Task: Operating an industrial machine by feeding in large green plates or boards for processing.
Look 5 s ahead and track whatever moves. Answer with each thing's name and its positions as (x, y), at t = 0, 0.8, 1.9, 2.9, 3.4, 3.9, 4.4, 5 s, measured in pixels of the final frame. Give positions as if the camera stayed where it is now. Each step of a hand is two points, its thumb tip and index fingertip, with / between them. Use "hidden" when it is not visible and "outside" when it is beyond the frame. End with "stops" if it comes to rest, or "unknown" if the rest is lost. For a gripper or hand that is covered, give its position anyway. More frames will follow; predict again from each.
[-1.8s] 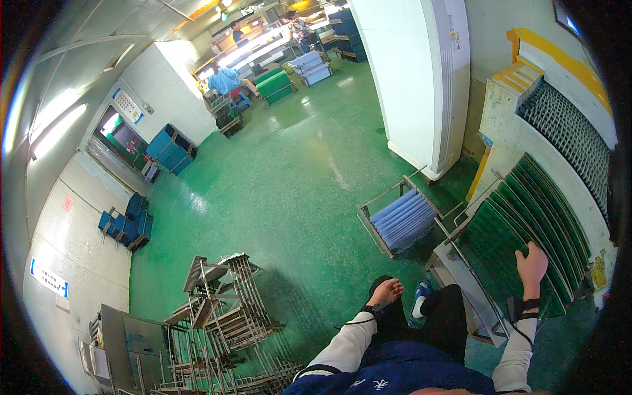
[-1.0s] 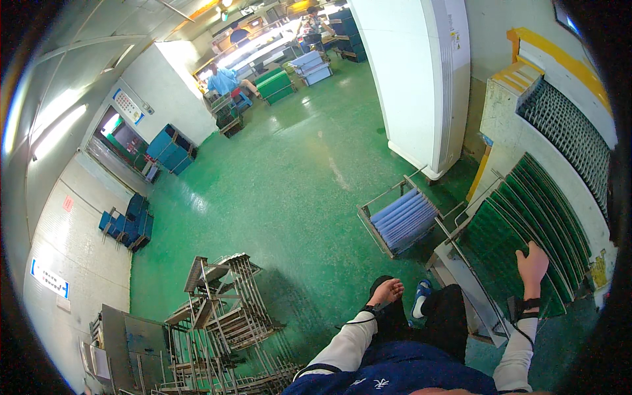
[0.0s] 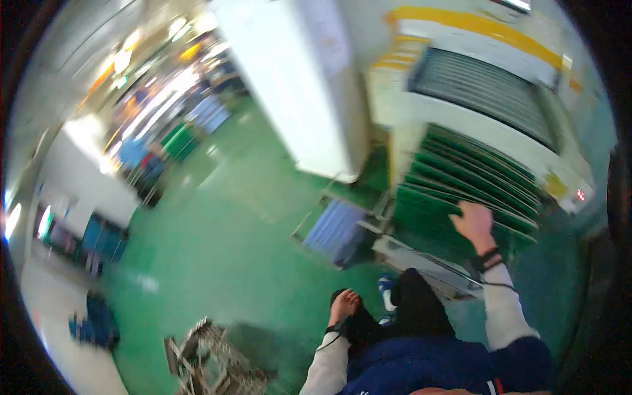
green circuit board panel: (452, 234) (452, 234) (452, 234) (452, 235) (482, 210) (481, 83) (488, 100) (492, 95)
left hand: (349, 289)/(350, 293) (333, 291)/(339, 291) (336, 287)/(342, 286) (341, 290)/(342, 292) (345, 288)/(345, 290) (341, 290)/(343, 291) stops
right hand: (456, 219)/(465, 212) (446, 220)/(454, 217) (445, 222)/(453, 219) (447, 220)/(454, 214) (494, 188)/(504, 178) (542, 124)/(534, 118) (512, 123)/(510, 128) (488, 121)/(488, 115)

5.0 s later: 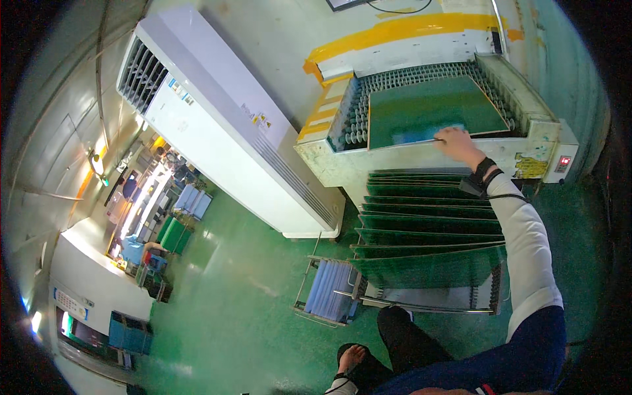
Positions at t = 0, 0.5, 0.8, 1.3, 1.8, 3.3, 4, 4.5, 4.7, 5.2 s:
green circuit board panel: (433, 111) (423, 90) stops
left hand: (352, 345)/(358, 344) (353, 348)/(359, 347) (352, 351)/(357, 351) (354, 347)/(356, 350) (356, 344)/(358, 347) (320, 327)/(318, 327) (328, 315)/(326, 318) (336, 293)/(335, 299) (342, 288)/(341, 293) (336, 300)/(335, 302)
right hand: (438, 141)/(438, 132) (430, 128)/(432, 115) (428, 122)/(431, 109) (432, 135)/(433, 126) (422, 259)/(415, 246) (428, 252)/(432, 239) (429, 256)/(433, 243) (429, 256)/(435, 248) (429, 257)/(434, 248) (438, 251)/(441, 234)

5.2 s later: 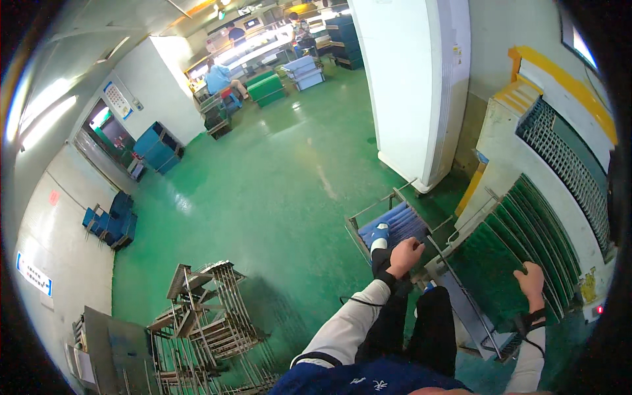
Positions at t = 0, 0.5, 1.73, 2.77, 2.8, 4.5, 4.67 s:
green circuit board panel: (491, 272) (491, 272) (491, 272) (499, 268) (501, 266) (564, 188) (574, 194)
left hand: (423, 246)/(417, 247) (411, 248)/(406, 248) (416, 248)/(410, 250) (415, 247)/(410, 249) stops
right hand: (517, 276)/(526, 266) (522, 277)/(531, 266) (517, 271)/(527, 262) (528, 268)/(534, 262) (531, 267)/(538, 259) (569, 229)/(564, 228) (573, 228)/(568, 232)

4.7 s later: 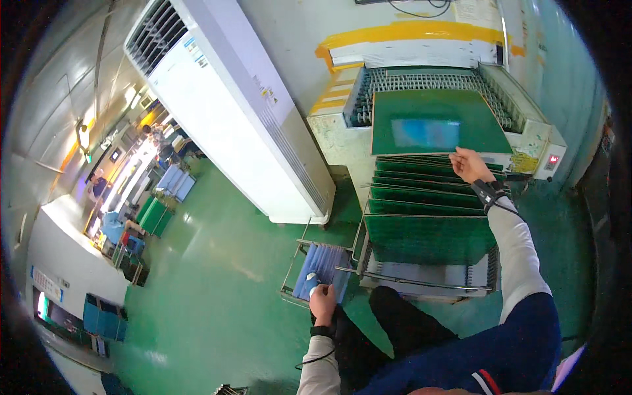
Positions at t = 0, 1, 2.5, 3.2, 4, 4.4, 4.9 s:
green circuit board panel: (436, 122) (429, 95) (404, 104) stops
right hand: (460, 146)/(458, 153) (430, 123)/(433, 115) (426, 226)/(422, 212) (433, 236)/(425, 218) (434, 228)/(438, 212) stops

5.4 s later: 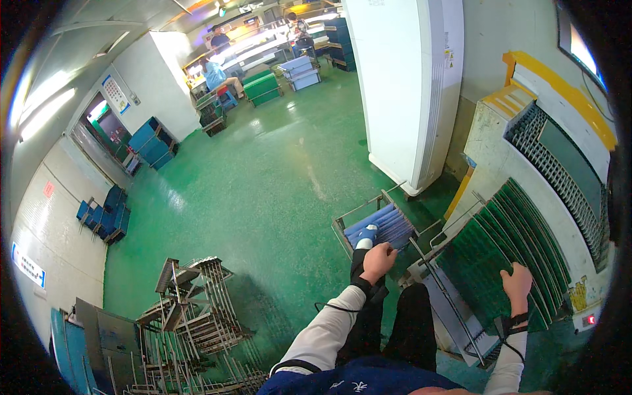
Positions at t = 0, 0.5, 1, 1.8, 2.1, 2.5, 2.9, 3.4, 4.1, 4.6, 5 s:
green circuit board panel: (479, 275) (479, 275) (479, 275) (479, 275) (479, 275) (479, 275) (479, 275) (480, 272) (491, 268) (552, 229) (566, 201)
right hand: (504, 273)/(515, 267) (504, 273)/(515, 266) (505, 275)/(515, 266) (505, 272)/(515, 266) (506, 273)/(516, 265) (505, 273)/(517, 264) (505, 272)/(516, 264) (506, 271)/(518, 262) (530, 267)/(538, 257) (595, 256)/(593, 252) (579, 242)/(578, 245)

